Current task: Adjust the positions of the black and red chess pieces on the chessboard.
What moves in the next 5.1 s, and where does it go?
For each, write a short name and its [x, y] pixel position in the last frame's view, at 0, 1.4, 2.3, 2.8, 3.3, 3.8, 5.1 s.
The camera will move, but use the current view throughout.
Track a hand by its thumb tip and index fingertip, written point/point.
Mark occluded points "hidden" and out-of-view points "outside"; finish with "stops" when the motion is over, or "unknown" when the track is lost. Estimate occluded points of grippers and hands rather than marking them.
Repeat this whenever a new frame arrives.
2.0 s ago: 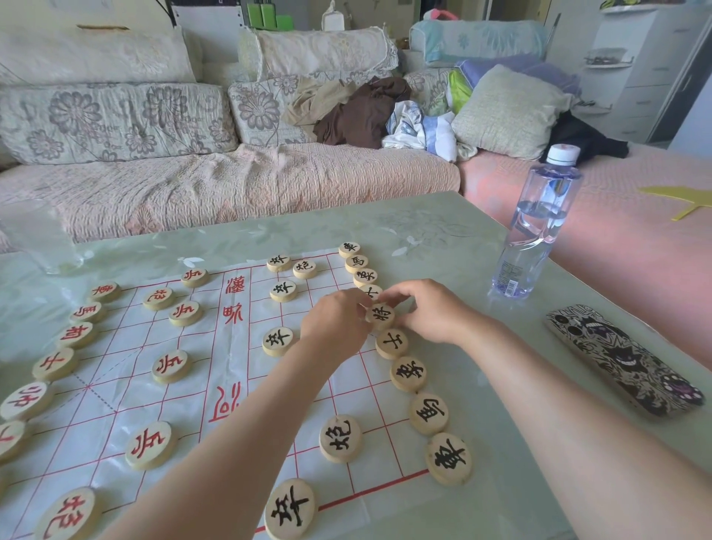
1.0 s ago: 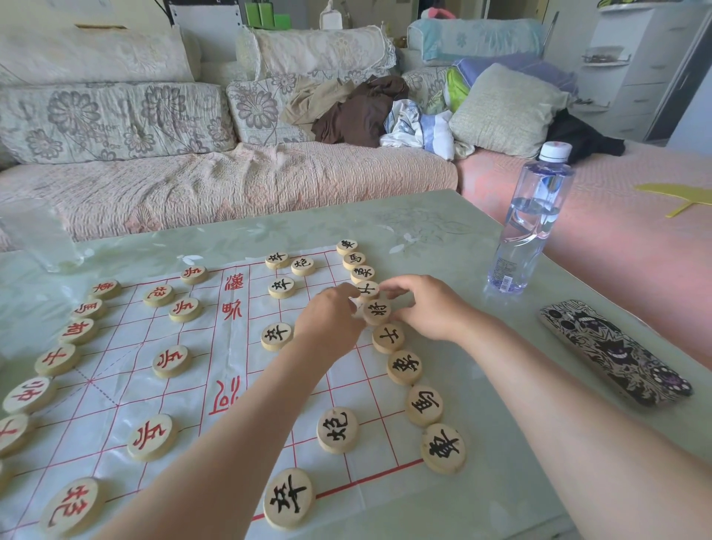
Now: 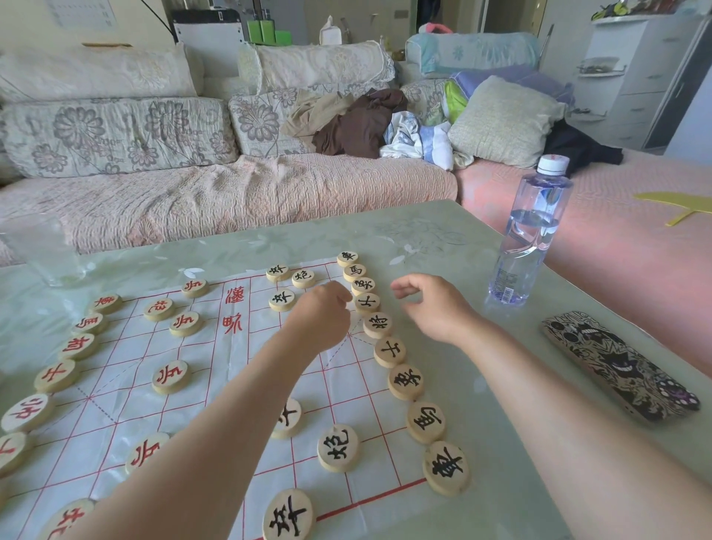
black advisor piece (士): [368, 303] [354, 305] [369, 301] stops
left hand: [340, 306]/[350, 295] [339, 304]/[346, 289] [359, 309]/[359, 299] [351, 301]/[354, 287] [341, 283]/[358, 269] [342, 287]/[353, 273] [323, 271]/[339, 257]
right hand: [408, 302]/[390, 287] [383, 296]/[359, 292] [381, 296]/[367, 290] [390, 282]/[377, 275] [365, 288]/[361, 274] [368, 287]/[359, 273] [362, 267]/[356, 256]

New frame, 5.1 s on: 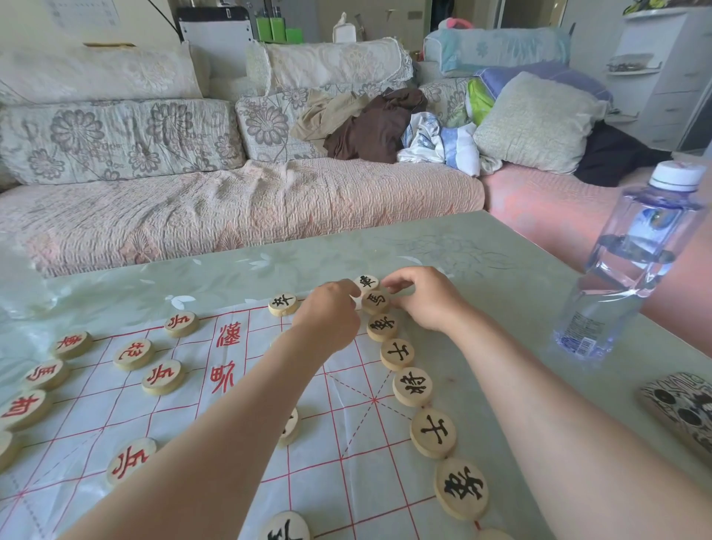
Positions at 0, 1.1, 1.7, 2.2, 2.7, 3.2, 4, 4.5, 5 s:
left hand: [339, 307]/[358, 288] [365, 306]/[366, 291] [340, 275]/[365, 255] [351, 284]/[361, 272] [353, 293]/[357, 277] [331, 277]/[338, 260] [265, 349]/[287, 316] [280, 330]/[276, 305] [264, 305]/[272, 294]
right hand: [387, 299]/[380, 286] [388, 305]/[373, 289] [374, 287]/[368, 267] [375, 284]/[368, 264] [373, 284]/[366, 266] [376, 276]/[362, 257] [303, 319]/[298, 298] [297, 310]/[286, 284] [282, 301]/[279, 282]

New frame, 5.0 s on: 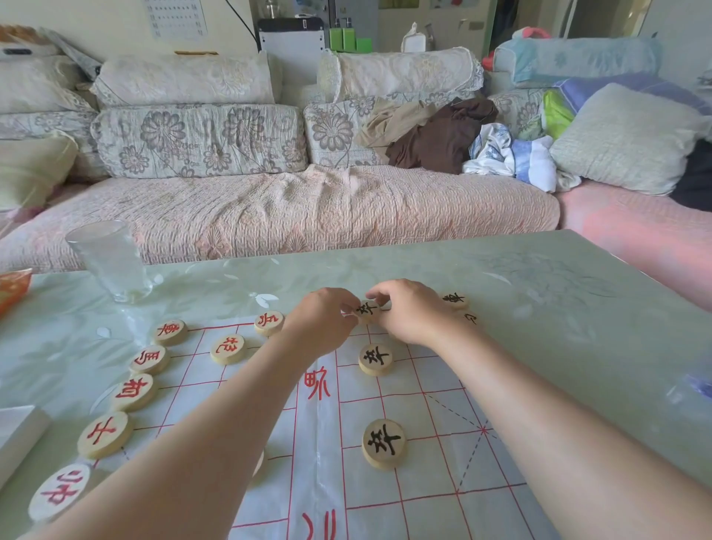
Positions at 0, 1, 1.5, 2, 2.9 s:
left hand: [352, 313]/[360, 302] [353, 334]/[372, 322] [383, 372]/[378, 335] [379, 373]/[372, 343] [364, 381]/[364, 351]
right hand: [372, 311]/[366, 290] [396, 333]/[387, 306] [394, 330]/[387, 304] [391, 337]/[370, 313] [386, 365]/[377, 340]

